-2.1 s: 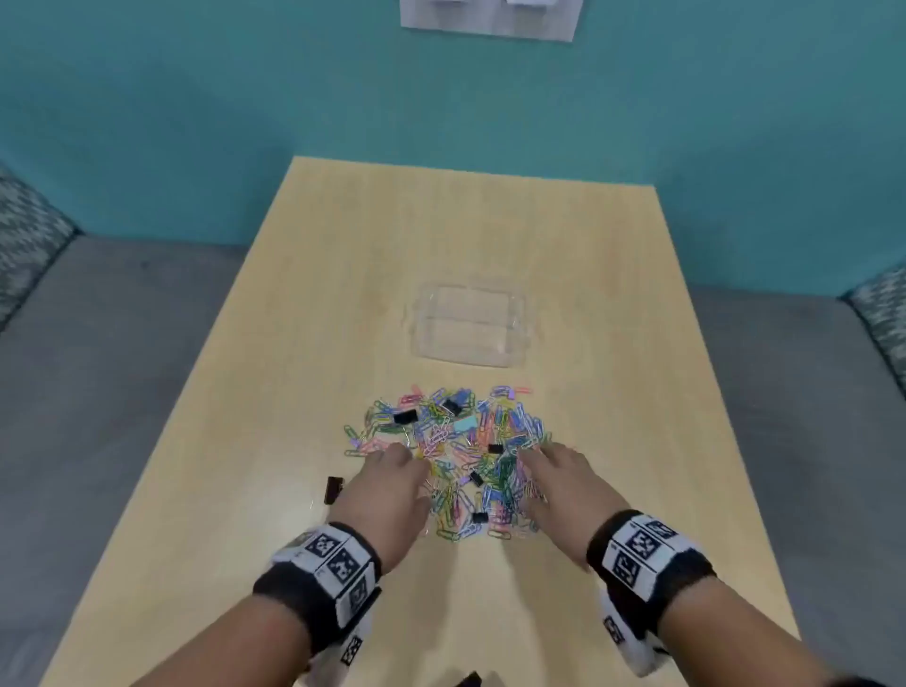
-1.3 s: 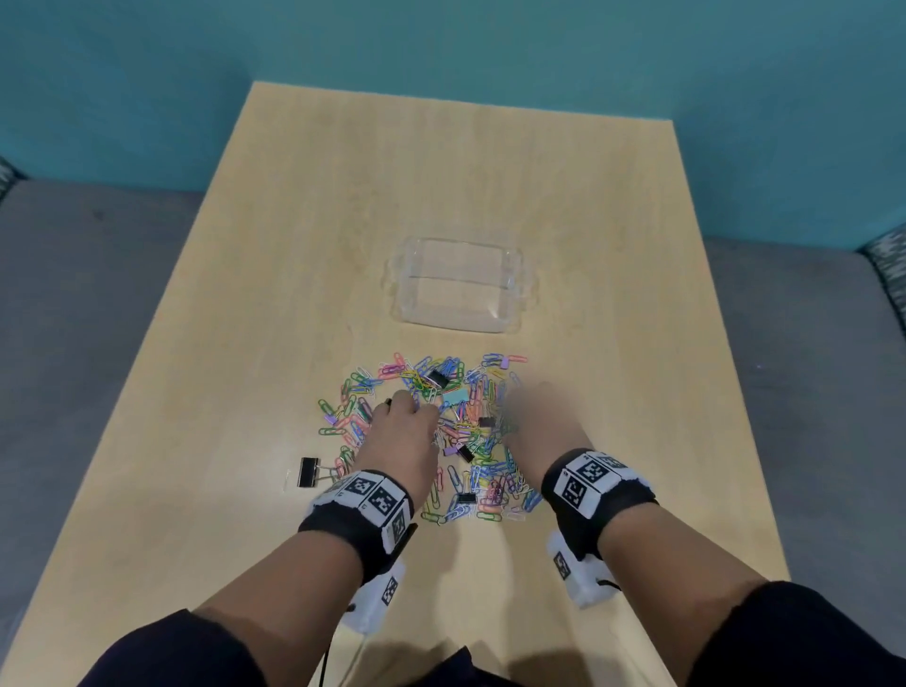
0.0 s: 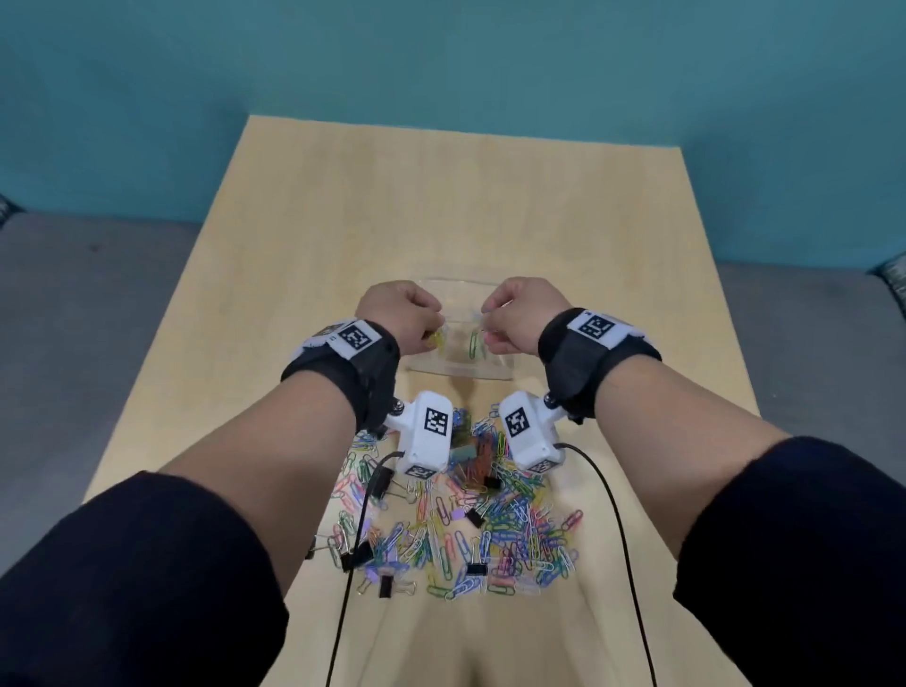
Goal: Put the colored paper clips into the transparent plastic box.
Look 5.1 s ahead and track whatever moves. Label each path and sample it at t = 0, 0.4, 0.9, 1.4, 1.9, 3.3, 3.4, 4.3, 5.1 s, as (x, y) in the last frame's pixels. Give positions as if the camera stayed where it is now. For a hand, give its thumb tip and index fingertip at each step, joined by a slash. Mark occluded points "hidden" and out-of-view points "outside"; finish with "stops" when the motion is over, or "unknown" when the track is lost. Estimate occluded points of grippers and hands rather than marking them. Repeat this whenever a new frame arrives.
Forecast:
bunch of colored paper clips: hidden hidden hidden hidden (542, 507) (548, 513) (548, 514) (530, 401) hidden
left hand: (442, 324)/(440, 316) (405, 395)/(410, 387) (454, 650)/(456, 643) (467, 558)/(446, 508) (404, 531)/(426, 509) (420, 540)/(442, 520) (418, 534)/(442, 522) (419, 414)/(418, 394) (368, 413)/(380, 405)
right hand: (485, 325)/(485, 318) (536, 405)/(528, 391) (522, 584)/(541, 503) (529, 519)/(530, 498) (547, 518)/(541, 514) (542, 528)/(546, 520) (542, 528)/(546, 522) (522, 408)/(529, 400) (554, 433)/(527, 421)

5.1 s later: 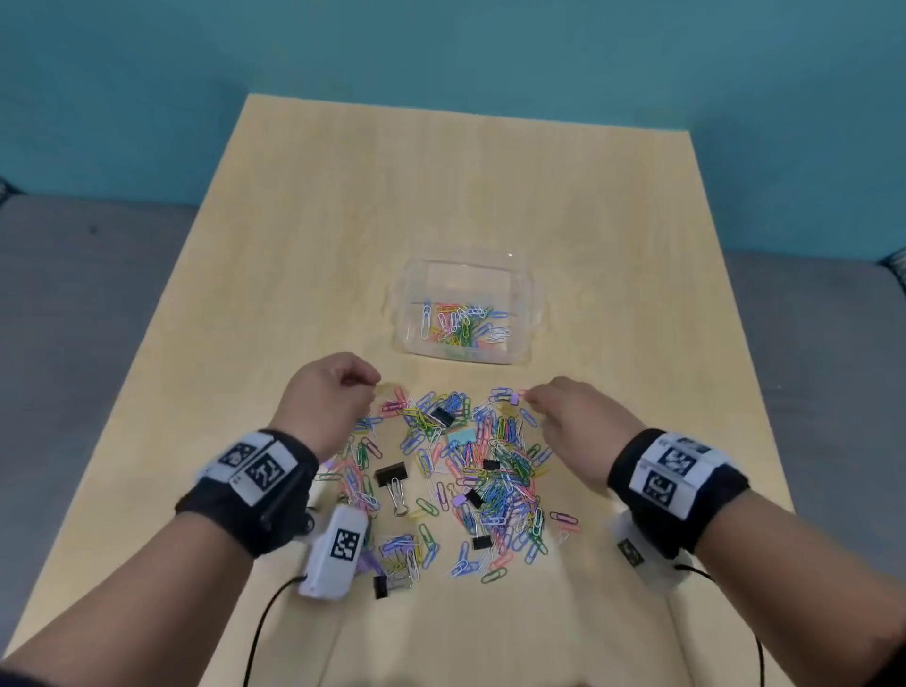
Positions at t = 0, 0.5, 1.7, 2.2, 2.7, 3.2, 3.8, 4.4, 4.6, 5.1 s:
bunch of colored paper clips: hidden hidden hidden hidden (535, 432) (500, 312) hidden hidden hidden hidden
left hand: (366, 395)/(379, 387) (377, 471)/(374, 455) (349, 442)/(355, 438) (354, 419)/(360, 414) (349, 434)/(359, 430) (393, 323)/(384, 305) (365, 358)/(382, 343) (359, 437)/(403, 419) (332, 437)/(365, 413) (368, 448)/(384, 431)
right hand: (554, 417)/(527, 405) (540, 496)/(509, 450) (511, 494)/(506, 454) (533, 476)/(509, 464) (531, 449)/(534, 438) (496, 329)/(506, 311) (530, 364)/(522, 347) (529, 466)/(482, 416) (547, 466)/(504, 432) (522, 507)/(508, 456)

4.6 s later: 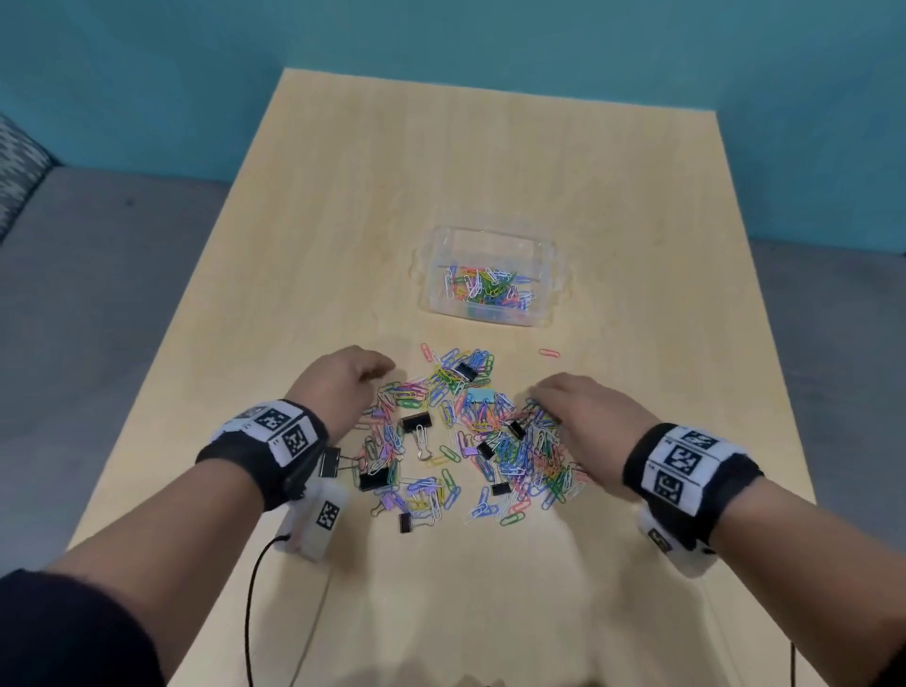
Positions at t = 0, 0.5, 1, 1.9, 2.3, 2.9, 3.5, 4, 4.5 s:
bunch of colored paper clips: hidden hidden hidden (414, 337) (463, 260) hidden hidden hidden hidden
bunch of colored paper clips: hidden hidden hidden (559, 373) (522, 278) hidden hidden hidden hidden
left hand: (362, 385)/(393, 365) (395, 397)/(410, 384) (407, 401)/(425, 377) (405, 356)/(406, 340) (454, 269)/(458, 259) (403, 348)/(442, 336) (413, 375)/(444, 363) (416, 400)/(462, 379) (431, 395)/(431, 384)
right hand: (567, 417)/(526, 386) (542, 456)/(528, 409) (545, 445)/(531, 416) (554, 365)/(563, 353) (519, 271)/(524, 261) (547, 374)/(519, 367) (532, 399)/(503, 369) (591, 404)/(569, 387) (533, 457)/(535, 434)

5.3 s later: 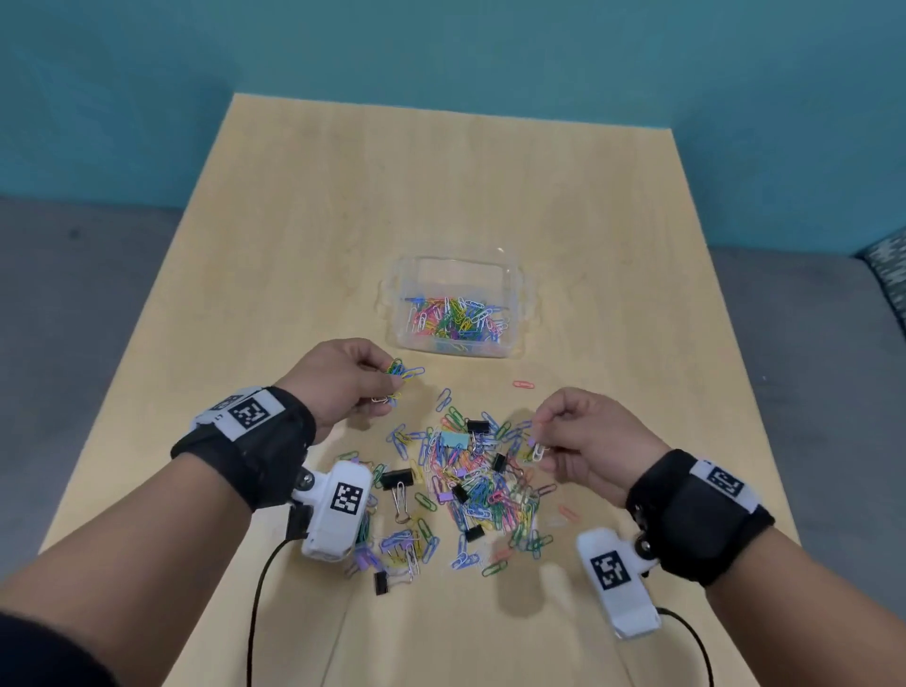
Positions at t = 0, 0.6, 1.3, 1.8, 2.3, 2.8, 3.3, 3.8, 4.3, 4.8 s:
bunch of colored paper clips: hidden hidden hidden hidden hidden (535, 510) (540, 507) (545, 504) (546, 466) (481, 303)
bunch of colored paper clips: hidden hidden hidden hidden hidden hidden hidden hidden (471, 454) (446, 303)
left hand: (396, 387)/(388, 374) (413, 276)/(409, 283) (398, 418)/(422, 408) (400, 464)/(421, 455) (487, 645)/(501, 620) (489, 577)/(493, 522) (493, 520)/(507, 483) (442, 520)/(468, 516) (462, 461)/(464, 446) (432, 309)/(443, 293)
right hand: (534, 437)/(541, 425) (521, 290)/(512, 288) (540, 485)/(502, 454) (496, 543)/(515, 476) (504, 508)/(509, 486) (547, 521)/(535, 517) (560, 528)/(552, 525) (555, 522)/(556, 515) (540, 477)/(555, 464) (483, 304)/(487, 297)

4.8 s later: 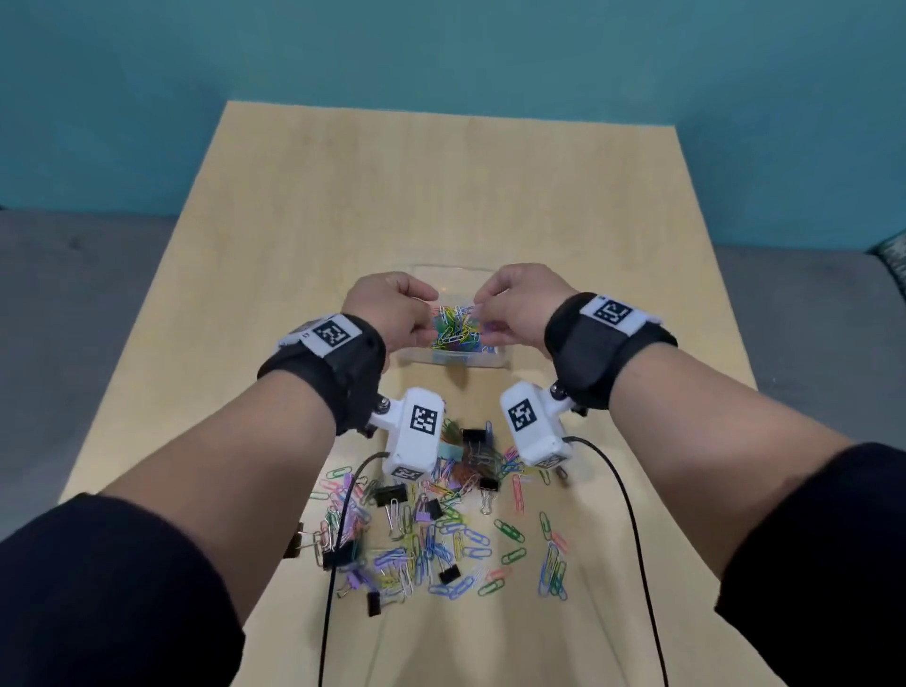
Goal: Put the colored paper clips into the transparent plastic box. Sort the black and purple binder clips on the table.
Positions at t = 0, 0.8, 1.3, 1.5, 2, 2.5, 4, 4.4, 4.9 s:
small black binder clip: (449, 574) (449, 574) (449, 574) (444, 592) (432, 636) outside outside stops
purple binder clip: hidden (356, 579) (356, 579) (356, 579) (356, 579) (356, 579) hidden (318, 608) (318, 608)
left hand: (424, 320)/(435, 305) (388, 581)/(407, 580) outside/(454, 659) (431, 646)/(449, 585) (421, 686)/(429, 647) outside (332, 669)/(340, 635) outside (313, 650)/(328, 638)
right hand: (477, 315)/(481, 308) (548, 608)/(552, 542) (524, 619)/(483, 555) (540, 637)/(507, 583) (548, 661)/(516, 591) outside/(477, 642) (439, 683)/(424, 625) (380, 678)/(365, 615) (364, 680)/(351, 608)

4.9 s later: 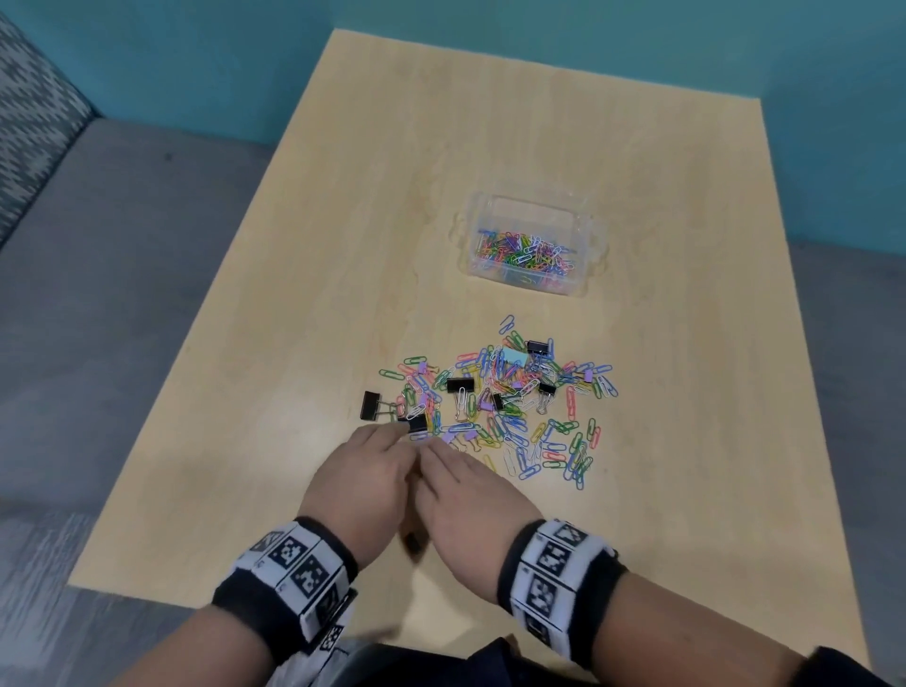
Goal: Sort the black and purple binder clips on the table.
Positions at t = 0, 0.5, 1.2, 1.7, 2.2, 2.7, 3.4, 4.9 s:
left hand: (396, 481)/(402, 482) (458, 505)/(472, 479) (421, 521)/(423, 505) (537, 485)/(531, 417) (510, 442)/(522, 439) (503, 437)/(517, 433) (525, 224)/(527, 212) (497, 445)/(507, 439)
right hand: (438, 506)/(422, 464) (517, 548)/(497, 506) (499, 492)/(474, 441) (545, 478)/(570, 409) (554, 446)/(543, 439) (565, 444)/(554, 438) (576, 249)/(583, 231) (537, 458)/(530, 438)

